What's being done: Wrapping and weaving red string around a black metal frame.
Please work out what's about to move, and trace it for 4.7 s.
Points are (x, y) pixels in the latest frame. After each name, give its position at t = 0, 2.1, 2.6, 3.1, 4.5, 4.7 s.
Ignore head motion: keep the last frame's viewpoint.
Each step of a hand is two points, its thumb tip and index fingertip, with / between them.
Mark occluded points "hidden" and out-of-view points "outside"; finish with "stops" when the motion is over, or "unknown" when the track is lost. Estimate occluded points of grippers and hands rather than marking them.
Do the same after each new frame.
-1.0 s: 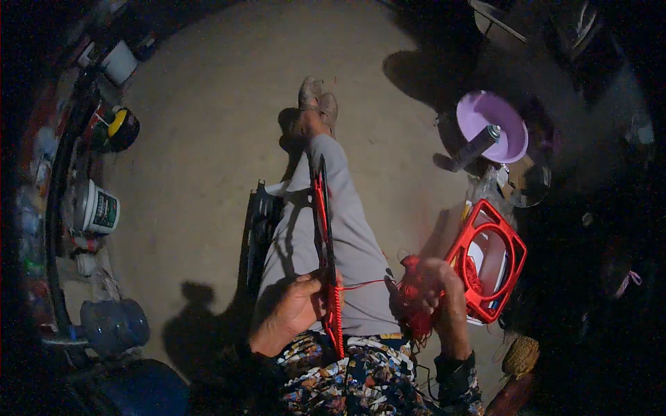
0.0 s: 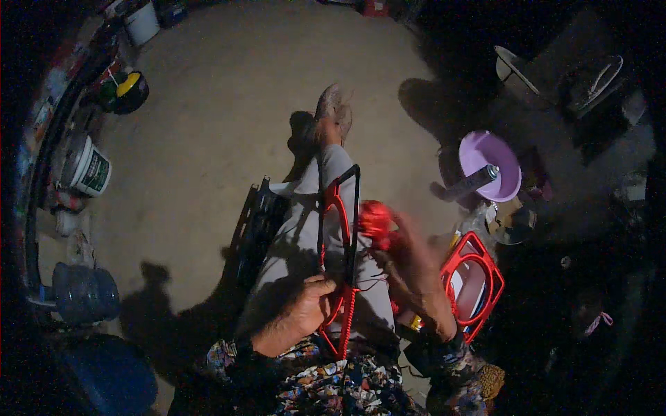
black metal frame partly wrapped in red: (339, 260) (334, 260) (336, 263) (333, 261) (326, 266) (323, 267)
bundle of red string: (376, 224) (429, 312) (478, 341) (382, 298) (426, 368) (387, 382)
left hand: (333, 280)/(347, 277) (327, 279)/(337, 271) (329, 278)/(340, 271) (327, 277)/(337, 271) (312, 273)/(332, 275) (306, 277)/(326, 276)
right hand: (379, 250)/(383, 221) (490, 286)/(467, 286) (468, 336)/(478, 326) (369, 302)/(367, 301) (413, 394)/(398, 382) (386, 401)/(377, 390)

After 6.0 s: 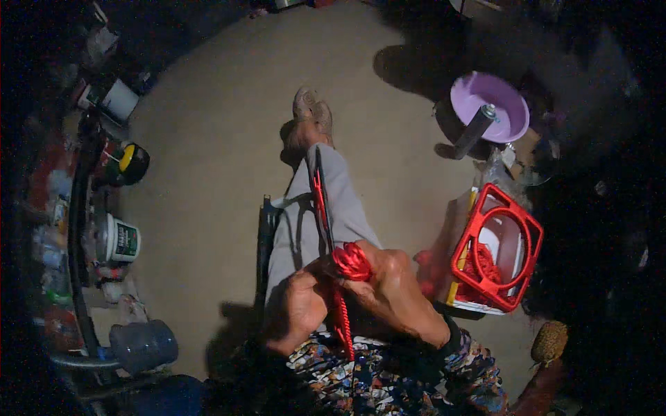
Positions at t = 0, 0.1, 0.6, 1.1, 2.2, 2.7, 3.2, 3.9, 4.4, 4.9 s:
black metal frame partly wrapped in red: (329, 248) (333, 251) (339, 262) (339, 262) (335, 259) (327, 260) (323, 261) (319, 259) (317, 256) (322, 259)
bundle of red string: (353, 263) (353, 269) (370, 303) (371, 305) (367, 340) (415, 292) (387, 266) (312, 255) (305, 264) (324, 263)
left hand: (318, 264)/(335, 259) (326, 265)/(342, 264) (350, 299)/(353, 280) (352, 315)/(351, 288) (335, 281)/(350, 281) (328, 278)/(340, 276) (321, 279)/(337, 278) (310, 281)/(324, 273) stops
right hand: (339, 275)/(355, 268) (351, 286)/(362, 271) (365, 317)/(369, 296) (365, 317)/(369, 296) (361, 356)/(347, 324) (389, 313)/(401, 306) (375, 245)/(378, 252) (329, 264)/(329, 251) (330, 273)/(326, 255) (341, 313)/(347, 308)

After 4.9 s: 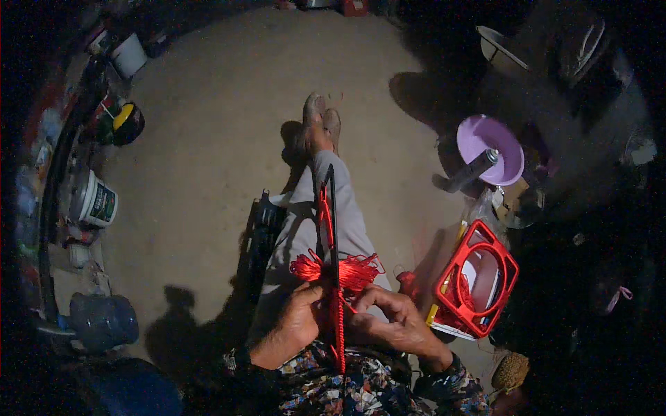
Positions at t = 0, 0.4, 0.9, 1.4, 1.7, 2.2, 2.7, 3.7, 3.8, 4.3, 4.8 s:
bundle of red string: (333, 270) (336, 272) (321, 273) (321, 270) (319, 271) (330, 251) (472, 315) (416, 309) (413, 306) (395, 307) (390, 313)
left hand: (319, 284)/(332, 280) (324, 282)/(339, 281) (334, 300)/(338, 276) (314, 313)/(317, 293) (308, 309)/(314, 292) (307, 305)/(320, 285) (321, 285)/(325, 275) (324, 286)/(330, 283) stops
right hand: (356, 322)/(361, 318) (423, 282)/(424, 271) (324, 256)/(321, 232) (319, 273)/(316, 262) (319, 271)/(301, 256) (333, 258)/(333, 222) (464, 316)/(465, 310) (402, 301)/(398, 296) (399, 292)/(395, 289) (377, 304)/(374, 290) (372, 319)/(370, 305)

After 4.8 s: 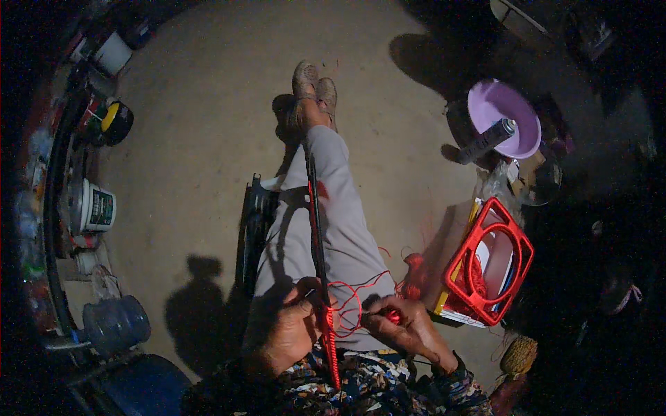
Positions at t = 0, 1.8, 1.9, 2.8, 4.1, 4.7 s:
bundle of red string: (393, 316) (385, 321) (385, 321) (393, 317) (375, 331) (379, 324)
left hand: (312, 297)/(319, 292) (319, 291)/(332, 288) (319, 291)/(332, 289) (315, 297)/(328, 304) stops
right hand: (373, 323)/(371, 306) (363, 341)/(361, 344) (361, 344)/(359, 346) (365, 334)/(368, 342) (338, 359)/(352, 360) (342, 361)/(345, 362)

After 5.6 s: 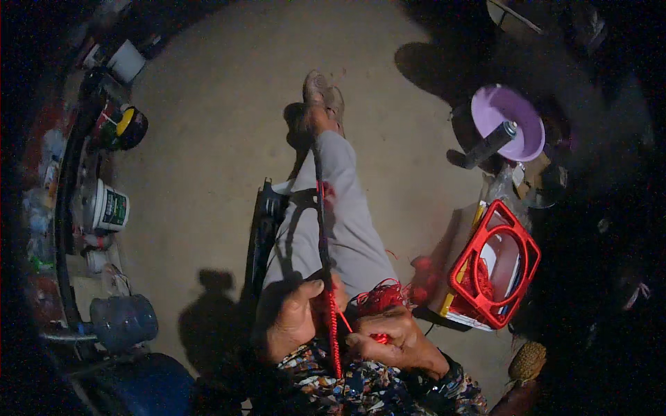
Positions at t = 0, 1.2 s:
left hand: (318, 278)/(334, 293) (334, 285)/(346, 287)
right hand: (351, 343)/(366, 345) (374, 330)/(378, 338)

